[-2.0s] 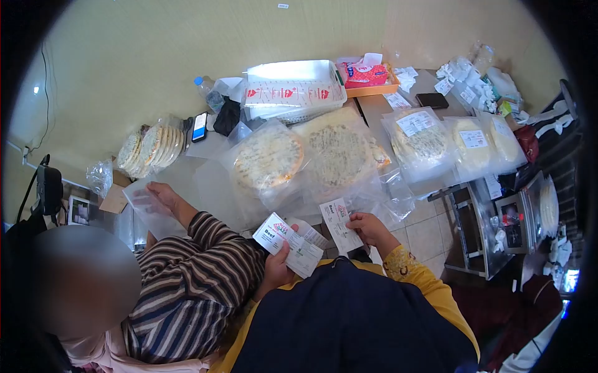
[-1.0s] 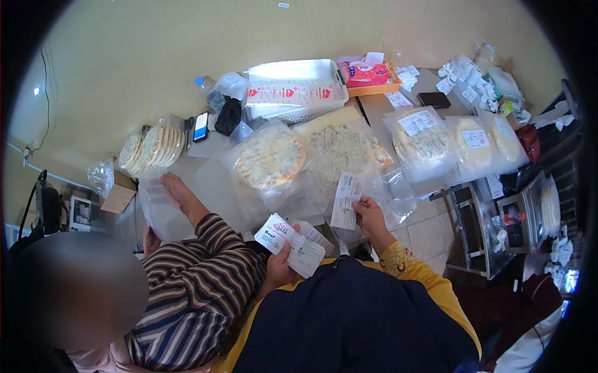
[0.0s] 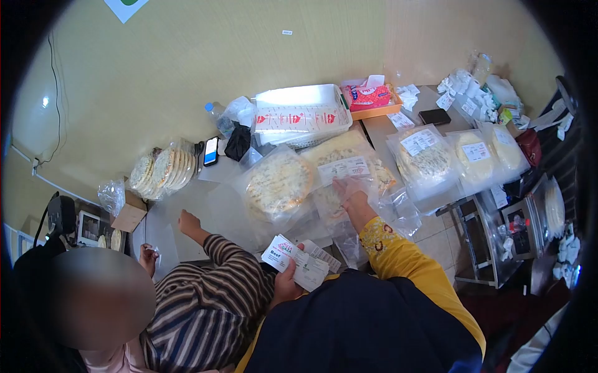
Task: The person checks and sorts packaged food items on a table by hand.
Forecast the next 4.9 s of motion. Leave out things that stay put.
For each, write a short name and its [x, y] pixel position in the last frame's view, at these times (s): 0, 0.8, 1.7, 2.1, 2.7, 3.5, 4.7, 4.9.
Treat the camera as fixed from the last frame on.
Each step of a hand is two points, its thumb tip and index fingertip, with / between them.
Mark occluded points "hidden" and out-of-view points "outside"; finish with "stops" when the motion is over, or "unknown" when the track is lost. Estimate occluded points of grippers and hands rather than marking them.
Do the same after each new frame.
stack of white product labels: [295, 263] [310, 253] [338, 236] [339, 247] [307, 268] [291, 270] stops
white product label: [344, 170] [347, 158] [426, 140] stops
bagged round pizza: [344, 179] [361, 164] [430, 156] stops
left hand: [292, 259]/[301, 248] [304, 249]/[316, 236] [333, 231]/[344, 218] [333, 241]/[342, 225] [296, 257]/[321, 250] [288, 265]/[304, 252] [281, 263]/[304, 250] [277, 263]/[298, 249]
right hand: [346, 176]/[345, 172] [383, 142]/[375, 139] [457, 164]/[454, 171] [369, 236]/[364, 230] [333, 258]/[329, 254] [310, 273]/[311, 269] [298, 271]/[307, 264] [301, 269]/[307, 262]

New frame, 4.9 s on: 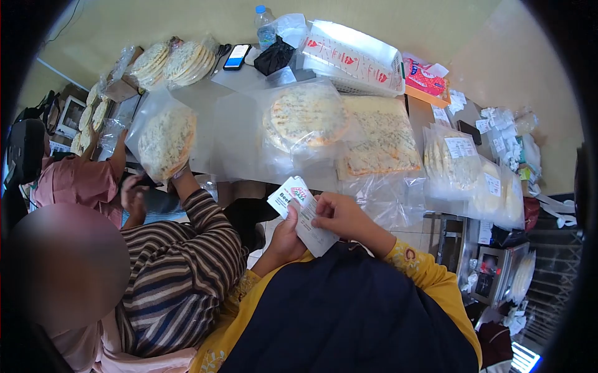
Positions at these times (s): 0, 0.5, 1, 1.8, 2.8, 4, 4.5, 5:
stack of white product labels: [302, 214] [294, 221] [309, 218] [325, 219] [334, 213] [333, 221] [327, 221] [328, 220]
bagged round pizza: [307, 116] [306, 118] [374, 129] [379, 130] [379, 130] [379, 130] [379, 130] [385, 137]
white product label: hidden hidden hidden hidden [393, 165] [384, 119] [392, 121] [399, 122]
left hand: [289, 204]/[316, 196] [276, 210]/[297, 197] [293, 207]/[318, 197] [328, 220]/[334, 207] [339, 213]/[345, 199] [336, 220]/[336, 204] [329, 220]/[331, 205] [330, 218]/[336, 205]
right hand: [313, 219]/[321, 214] [356, 126]/[359, 133] [412, 146]/[414, 148] [344, 220]/[346, 217] [391, 177]/[393, 178] [374, 127]/[375, 126] [376, 128]/[372, 130] [427, 166]/[422, 167]

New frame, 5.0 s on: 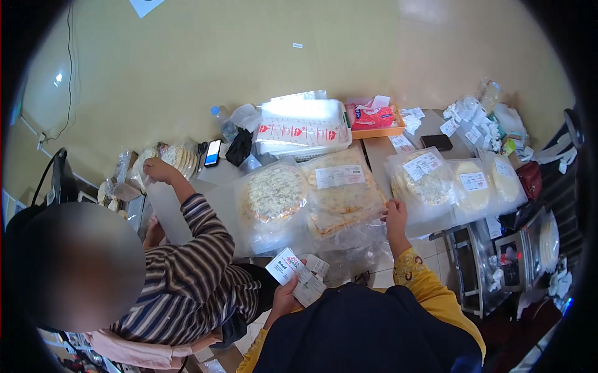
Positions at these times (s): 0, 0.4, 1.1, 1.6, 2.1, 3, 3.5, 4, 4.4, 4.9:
stack of white product labels: [295, 277] [303, 272] [315, 259] [289, 269] [255, 270] [268, 288] [271, 274] [266, 275] [257, 281] [258, 283]
bagged round pizza: [343, 189] [341, 187] [426, 176] stops
white product label: [339, 176] [340, 176] [429, 165] [431, 172] stops
left hand: [295, 275]/[301, 263] [303, 272]/[311, 261] [315, 257]/[321, 248] [287, 266]/[299, 254] [252, 266]/[266, 251] [260, 282]/[281, 274] [256, 271]/[285, 260] [249, 278]/[279, 262] [241, 282]/[267, 266] [257, 287]/[263, 272]
right hand: [387, 201]/[386, 202] [369, 195]/[369, 201] [465, 178]/[457, 171] [468, 175]/[475, 169] [294, 263]/[292, 254] [291, 281]/[284, 278] [280, 285]/[283, 282] [275, 287]/[279, 285] [265, 292]/[277, 285] [273, 284]/[273, 277]

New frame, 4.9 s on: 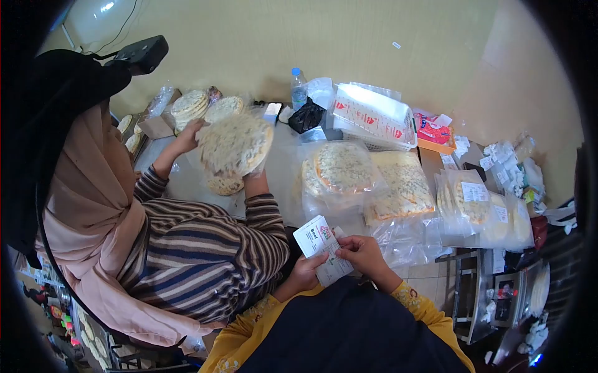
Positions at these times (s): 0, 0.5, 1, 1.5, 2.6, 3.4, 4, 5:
stack of white product labels: [322, 250] [321, 246] [322, 242] [325, 247] [326, 245] [356, 229] [361, 227] [365, 239]
bagged round pizza: [342, 168] [342, 168] [342, 168] [342, 168] [352, 162] [477, 189] [474, 193] [474, 193]
white product label: hidden [351, 237] [371, 206] [351, 167] [355, 153] [478, 183] stops
left hand: [325, 252]/[333, 238] [325, 247]/[334, 236] [323, 239]/[327, 229] [326, 245]/[329, 235] [327, 245]/[336, 236] [356, 228]/[362, 219] [363, 225]/[366, 217] [367, 234]/[379, 228]
right hand: [338, 253]/[337, 247] [363, 241]/[364, 238] [381, 210]/[382, 209] [360, 170]/[358, 168] [380, 150]/[372, 148] [503, 186]/[498, 182] [507, 195]/[513, 196] [391, 238]/[388, 231]

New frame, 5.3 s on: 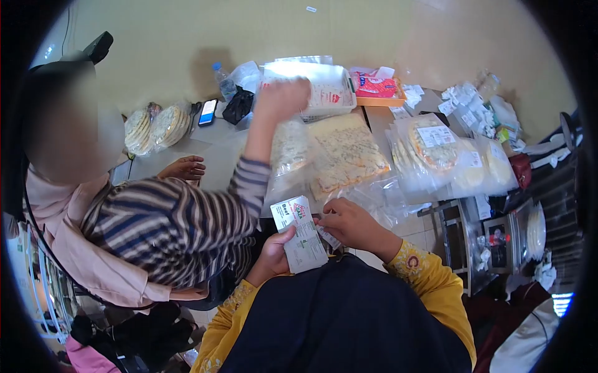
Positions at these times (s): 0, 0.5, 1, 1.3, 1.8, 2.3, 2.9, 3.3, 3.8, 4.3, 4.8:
stack of white product labels: [299, 234] [294, 248] [281, 250] [276, 244] [281, 244] [282, 242] [280, 243] [274, 241] [270, 231] [269, 225] [252, 225]
white product label: hidden hidden hidden hidden hidden hidden hidden [309, 210] [304, 165] [289, 140] [283, 137]
left hand: [293, 226]/[314, 220] [290, 239]/[309, 235] [278, 243]/[299, 235] [269, 238]/[292, 229] [267, 241]/[297, 229] [271, 241]/[294, 232] [282, 245]/[291, 234] [275, 238]/[282, 230] [269, 229]/[272, 222] [269, 224]/[271, 220] [260, 231]/[265, 227]
right hand: [330, 229]/[321, 222] [326, 250]/[317, 240] [317, 250]/[314, 245] [288, 254]/[290, 251] [285, 254]/[287, 252] [286, 253]/[298, 243] [296, 241]/[298, 237] [320, 212]/[321, 212] [315, 173]/[316, 174] [291, 148]/[291, 149] [283, 154]/[276, 154]

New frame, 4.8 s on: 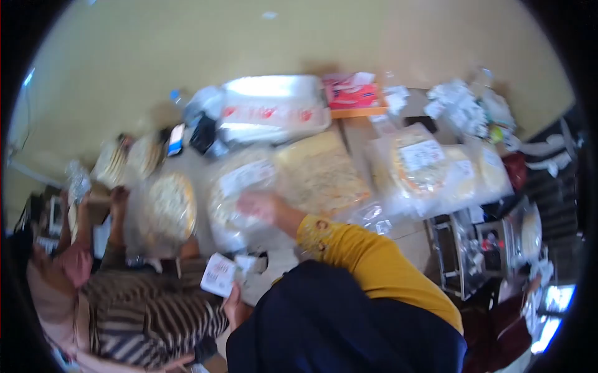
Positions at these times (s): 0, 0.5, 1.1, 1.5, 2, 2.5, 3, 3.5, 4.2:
stack of white product labels: [225, 277] [230, 278] [231, 299] [238, 292] [247, 279] [250, 276] [258, 280] [250, 278] [254, 275]
bagged round pizza: [247, 186] [248, 189] [298, 189] [313, 184] stops
white product label: [247, 176] [247, 181] [281, 181] [318, 175] stops
left hand: [234, 284]/[239, 275] [226, 280]/[236, 270] [229, 302]/[238, 287] [236, 296]/[244, 283] [243, 278]/[253, 264] [244, 275]/[261, 261] [248, 275]/[267, 262] [241, 276]/[259, 262] [240, 282]/[266, 263]
right hand: [250, 194]/[243, 194] [260, 193]/[255, 189] [294, 168]/[289, 167] [339, 175]/[329, 176] [284, 266]/[283, 257] [280, 265]/[275, 259] [284, 273]/[281, 271] [264, 281]/[265, 277] [259, 288]/[262, 282]

